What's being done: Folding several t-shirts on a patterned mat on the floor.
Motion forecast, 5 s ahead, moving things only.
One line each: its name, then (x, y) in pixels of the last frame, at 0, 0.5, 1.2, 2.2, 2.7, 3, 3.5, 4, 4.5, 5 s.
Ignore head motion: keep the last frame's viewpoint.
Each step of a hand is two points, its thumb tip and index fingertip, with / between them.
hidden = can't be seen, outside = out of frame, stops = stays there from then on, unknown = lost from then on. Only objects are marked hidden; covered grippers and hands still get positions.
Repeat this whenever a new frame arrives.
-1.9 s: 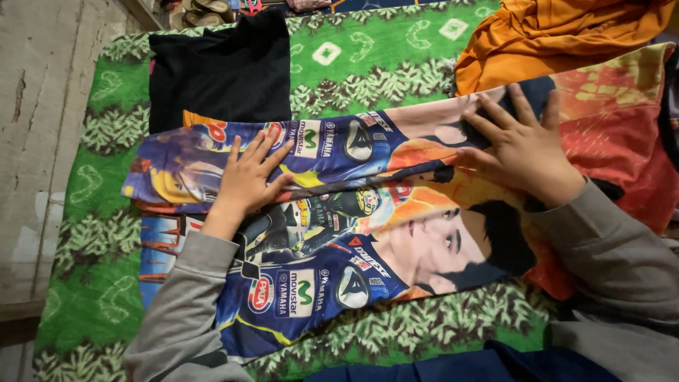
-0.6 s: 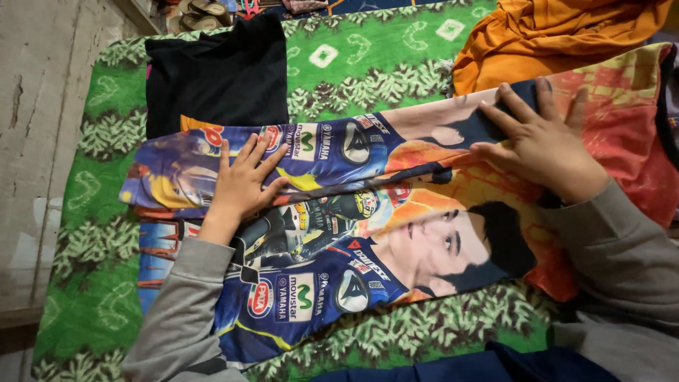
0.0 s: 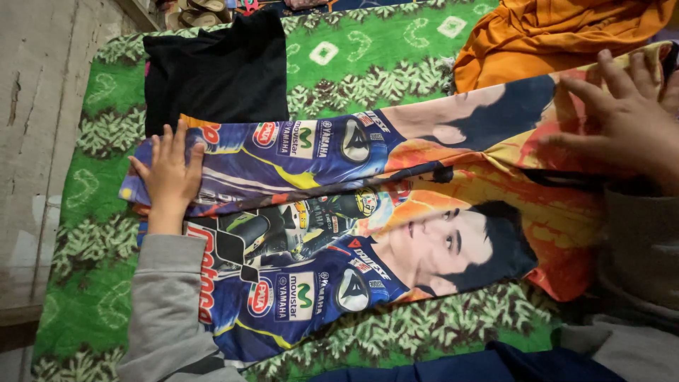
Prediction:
left hand: (205, 146)/(184, 119) (206, 147)/(182, 122) (208, 147)/(182, 122) (206, 148)/(179, 122) (166, 165)/(128, 140) (201, 277)/(180, 245) (212, 364)/(209, 321) (276, 365)/(263, 325) (335, 352)/(344, 331) (123, 318)/(128, 273)
right hand: (550, 147)/(568, 77) (584, 164)/(605, 132) (631, 113)/(628, 106) (561, 123)/(578, 66) (563, 140)/(593, 61) (525, 256)/(541, 222) (533, 282)/(525, 261) (545, 249)/(534, 233) (545, 202)/(536, 184) (575, 193)/(556, 170)

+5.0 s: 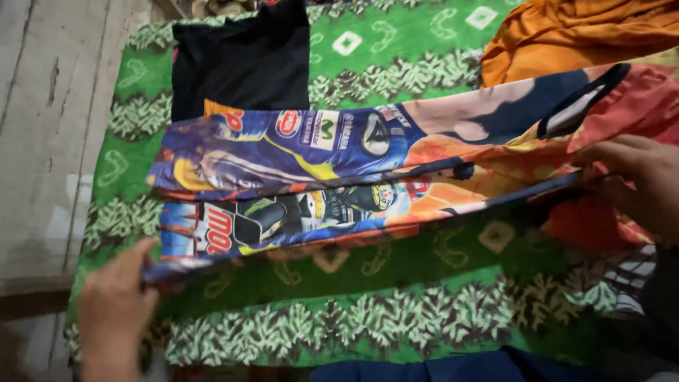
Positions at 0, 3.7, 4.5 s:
left hand: (150, 285)/(155, 243) (230, 165)/(219, 143) (217, 157)/(197, 126)

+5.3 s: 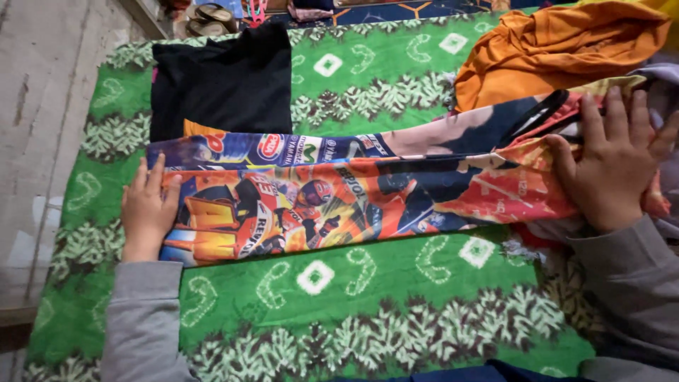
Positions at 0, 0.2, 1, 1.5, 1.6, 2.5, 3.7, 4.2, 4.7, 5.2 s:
left hand: (179, 180)/(161, 154) (179, 181)/(157, 153) (240, 184)/(219, 148) (181, 174)/(154, 151) (178, 174)/(150, 151) (259, 194)/(245, 155) (181, 178)/(160, 153) (246, 196)/(207, 150) (239, 190)/(224, 155) (166, 182)/(142, 161)

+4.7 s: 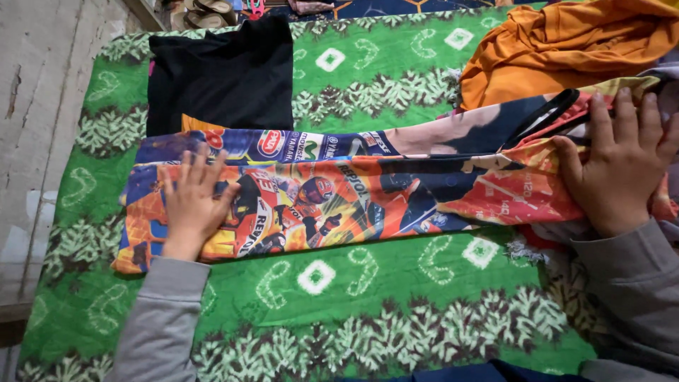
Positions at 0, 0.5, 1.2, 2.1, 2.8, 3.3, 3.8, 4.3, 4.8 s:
left hand: (239, 187)/(224, 152) (165, 178)/(141, 156) (165, 178)/(141, 155) (238, 190)/(226, 153) (278, 205)/(276, 169) stops

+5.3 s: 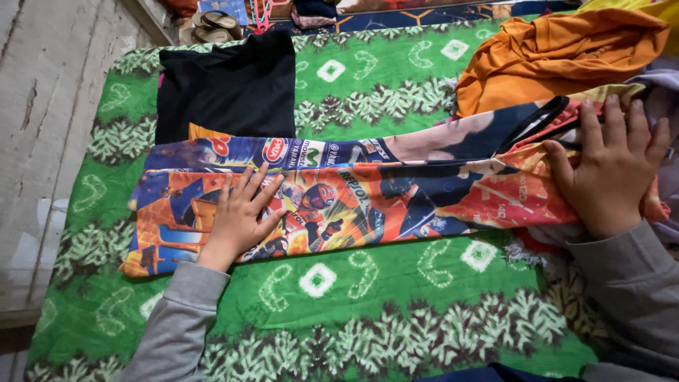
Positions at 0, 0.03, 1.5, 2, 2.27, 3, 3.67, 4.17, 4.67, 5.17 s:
colorful MotoGP print t-shirt: (394, 189) (394, 189) (394, 189) (394, 189) (394, 189) (394, 189) (394, 189) (394, 188) (394, 187) (317, 202)
left hand: (284, 213)/(281, 178) (284, 212)/(281, 177) (285, 215)/(282, 177) (286, 217)/(282, 179) (286, 217)/(283, 179) (325, 240)/(328, 197) (462, 253)/(479, 204) (441, 246)/(461, 206) (330, 192)/(327, 144) (343, 170)/(373, 173)
right hand: (554, 149)/(593, 117) (554, 149)/(593, 117) (545, 147)/(589, 112) (547, 149)/(591, 114) (554, 147)/(591, 111) (509, 187)/(536, 139) (587, 176)/(630, 134) unknown

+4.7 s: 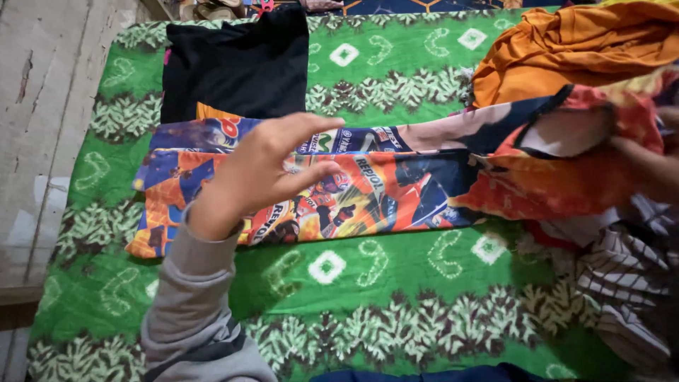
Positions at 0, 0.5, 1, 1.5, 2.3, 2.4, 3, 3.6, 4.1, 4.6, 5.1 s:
colorful MotoGP print t-shirt: (398, 175) (321, 186) (310, 187) stops
left hand: (338, 170)/(337, 122) (349, 154)/(379, 160) (362, 162)/(347, 141) (350, 173)/(346, 145) (363, 225)/(357, 204) (359, 236)/(350, 213) (320, 223)/(322, 210) (388, 214)/(383, 155) (391, 215)/(380, 157) (386, 140)/(379, 125) (386, 128)/(380, 122)
right hand: (624, 144)/(622, 128) (383, 179)/(386, 158) (406, 192)/(406, 166) (370, 225)/(368, 177) (381, 225)/(377, 215) (395, 215)/(391, 198) (402, 172)/(405, 147) (394, 170)/(397, 136) (466, 119)/(438, 121) (429, 150)/(432, 109) (441, 134)/(452, 110)

